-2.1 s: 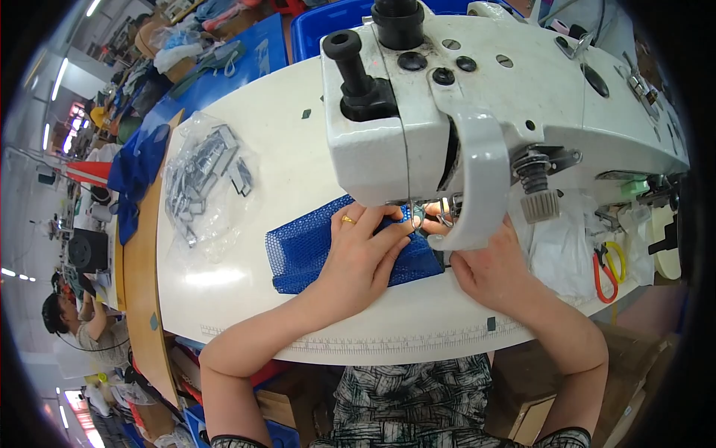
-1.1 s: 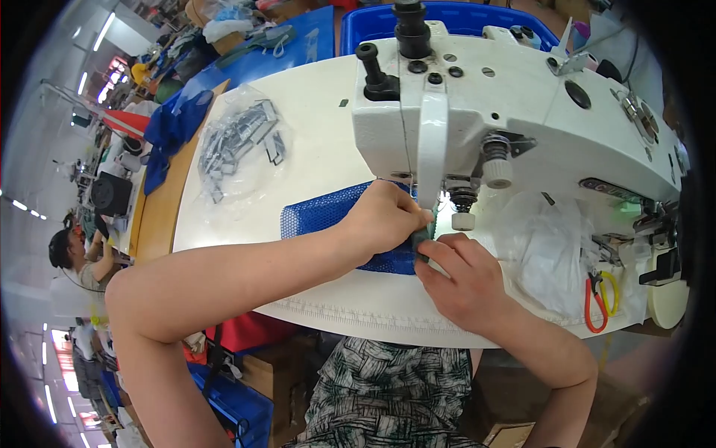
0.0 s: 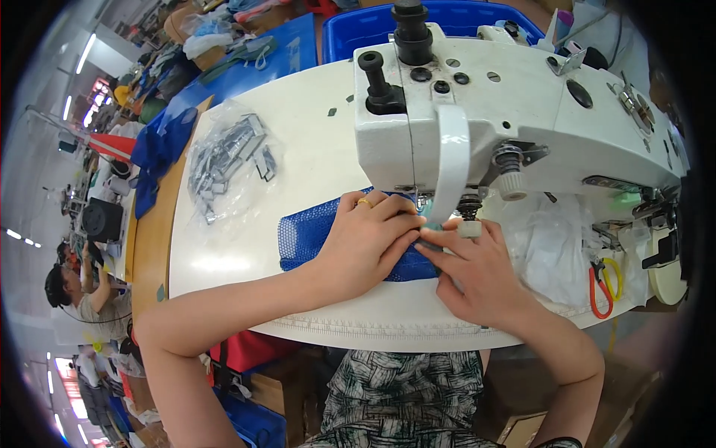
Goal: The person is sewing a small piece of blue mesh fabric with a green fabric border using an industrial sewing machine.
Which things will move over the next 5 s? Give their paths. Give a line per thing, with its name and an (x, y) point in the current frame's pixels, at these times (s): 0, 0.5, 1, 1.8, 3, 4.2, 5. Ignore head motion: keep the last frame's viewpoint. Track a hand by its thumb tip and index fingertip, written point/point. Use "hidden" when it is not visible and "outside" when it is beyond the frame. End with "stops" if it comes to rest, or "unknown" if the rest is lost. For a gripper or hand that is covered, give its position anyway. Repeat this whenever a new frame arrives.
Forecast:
blue mesh fabric with green border: (327, 231) (337, 235) (330, 236) (333, 227) (341, 213) (337, 220) (344, 223)
left hand: (406, 240)/(419, 226) (411, 246)/(428, 227) (413, 241)/(415, 232) (415, 244)/(410, 238) (421, 231)/(403, 234) (415, 239)/(420, 227) (413, 244)/(423, 222)
right hand: (449, 278)/(425, 246) (453, 270)/(434, 246) (453, 266)/(436, 245) (459, 258)/(442, 236) (431, 277)/(419, 262) (454, 269)/(426, 239) (458, 260)/(431, 239)

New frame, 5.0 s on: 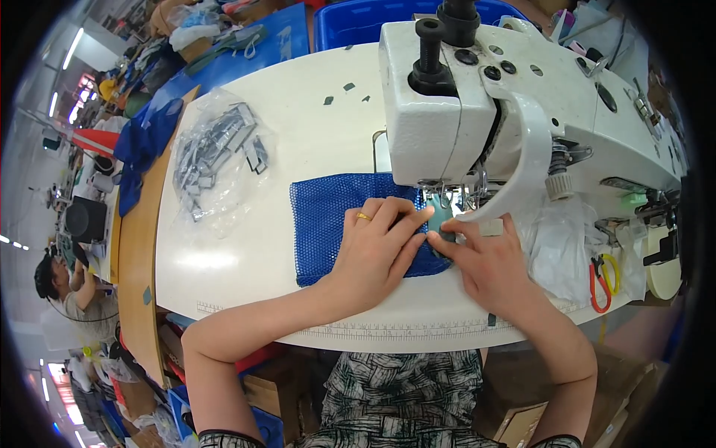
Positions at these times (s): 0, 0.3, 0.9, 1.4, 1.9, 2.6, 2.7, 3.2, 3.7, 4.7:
blue mesh fabric with green border: (345, 218) (346, 216) (343, 202) (353, 210) (342, 209) (345, 214) (344, 214) (341, 214) (345, 219) (350, 217)
left hand: (418, 241)/(428, 217) (419, 246)/(428, 230) (413, 232)/(423, 215) (401, 287)/(409, 283) (423, 226)/(416, 225) (423, 234)/(416, 242) (426, 236)/(418, 248) (416, 250)/(423, 238) (420, 252)/(431, 234) (422, 267)/(416, 261)
right hand: (463, 257)/(435, 235) (462, 264)/(436, 244) (462, 253)/(436, 228) (439, 277)/(432, 263) (436, 270)/(433, 260) (455, 263)/(440, 235) (452, 261)/(435, 225) (453, 273)/(428, 255) (457, 271)/(434, 253) (440, 274)/(431, 256)

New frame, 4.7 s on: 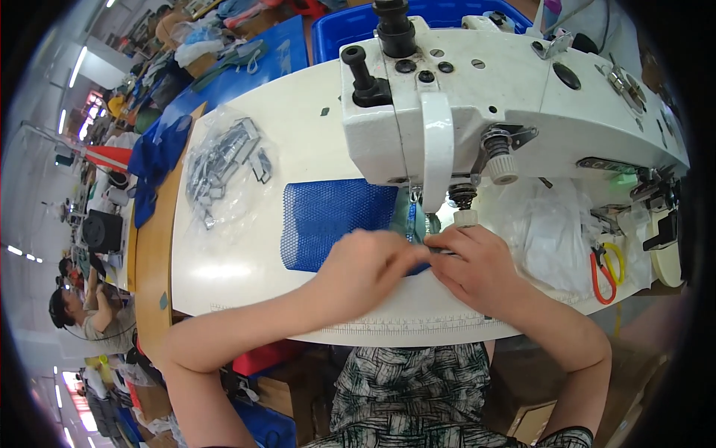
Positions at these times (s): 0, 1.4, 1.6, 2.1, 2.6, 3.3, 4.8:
left hand: (416, 263)/(411, 257) (428, 242)/(412, 253) (429, 245)/(414, 254) (411, 250)/(423, 229) (411, 248)/(423, 232) (407, 271)/(412, 263) (418, 219)/(410, 226)
right hand: (436, 270)/(425, 253) (446, 257)/(427, 221) (444, 258)/(423, 217) (448, 274)/(424, 253) (450, 271)/(432, 251) (443, 271)/(426, 250) (432, 264)/(422, 247)

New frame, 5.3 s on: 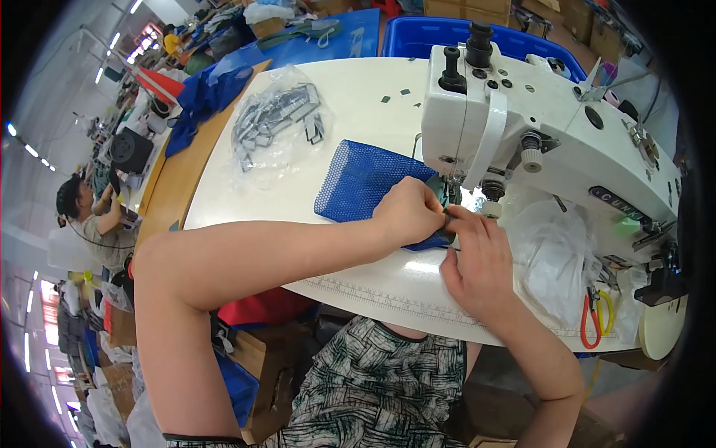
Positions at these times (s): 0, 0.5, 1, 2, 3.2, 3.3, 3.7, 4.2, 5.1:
left hand: (439, 217)/(429, 222) (443, 241)/(446, 219) (430, 239)/(444, 217) (435, 246)/(444, 227) (435, 244)/(447, 212) (436, 243)/(448, 212) (438, 243)/(444, 209) (424, 245)/(436, 220) (440, 228)/(432, 228)
right hand: (457, 254)/(451, 221) (460, 255)/(454, 215) (454, 264)/(447, 235) (467, 257)/(460, 228) (459, 254)/(460, 245) (460, 254)/(460, 242) (462, 253)/(459, 233) (464, 254)/(460, 234) (449, 260)/(445, 247)

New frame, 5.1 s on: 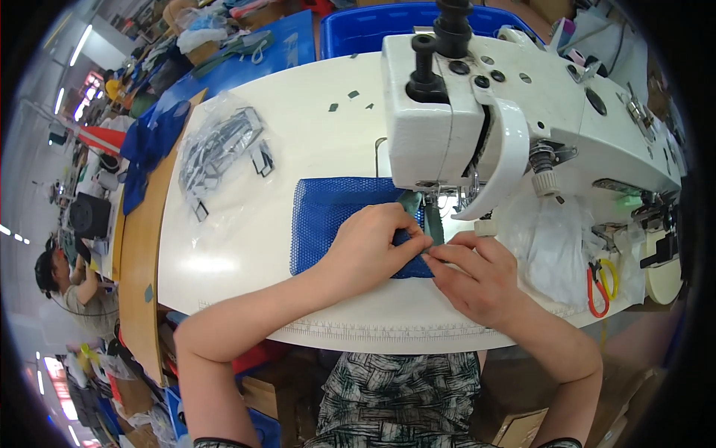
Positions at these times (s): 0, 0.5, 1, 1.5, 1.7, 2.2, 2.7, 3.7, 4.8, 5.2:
blue mesh fabric with green border: (347, 215) (347, 221) (348, 222) (343, 218) (341, 219) (346, 217) (344, 199) (347, 217) stops
left hand: (421, 240)/(412, 241) (433, 239)/(425, 245) (424, 247)/(416, 256) (424, 260)/(420, 248) (419, 248)/(423, 232) (417, 243)/(426, 233) (408, 237)/(407, 221) (429, 236)/(421, 239) (425, 241)/(428, 225) (416, 242)/(427, 227)
right hand: (439, 272)/(432, 262) (435, 271)/(433, 263) (446, 271)/(430, 246) (449, 268)/(432, 234) (448, 271)/(430, 248) (452, 269)/(433, 250) (456, 261)/(433, 235) (434, 274)/(431, 265) (451, 267)/(427, 245) (453, 266)/(431, 249)

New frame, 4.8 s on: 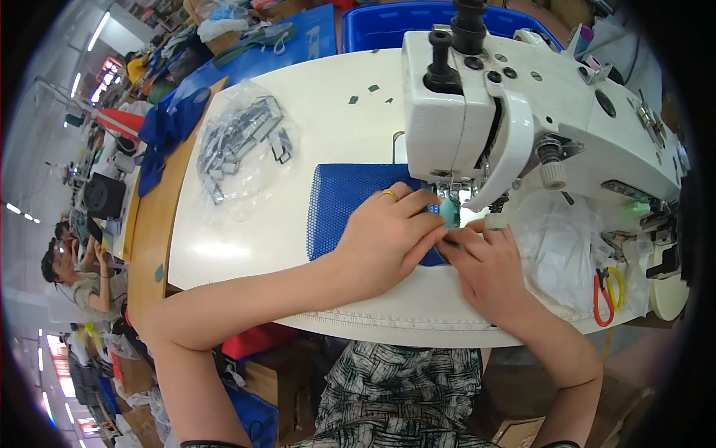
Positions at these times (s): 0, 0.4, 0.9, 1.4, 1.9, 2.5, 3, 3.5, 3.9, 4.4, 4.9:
blue mesh fabric with green border: (358, 204) (361, 206) (362, 194) (376, 213) (363, 211) (368, 210) (369, 211) (364, 209) (363, 207) (363, 198) (370, 207)
left hand: (438, 235)/(442, 219) (429, 236)/(441, 222) (431, 220)/(429, 213) (447, 267)/(445, 261) (424, 258)/(438, 231) (414, 264)/(428, 246) (424, 262)/(432, 242) (423, 268)/(447, 232) (421, 266)/(439, 237) (427, 258)/(440, 222) (430, 274)/(441, 263)
right hand: (462, 263)/(439, 240) (463, 263)/(443, 244) (471, 255)/(444, 227) (467, 260)/(458, 230) (454, 266)/(451, 250) (450, 270)/(450, 256) (449, 267)/(453, 250) (450, 273)/(451, 259) (448, 274)/(451, 256) (449, 266)/(453, 239) (451, 268)/(448, 238)

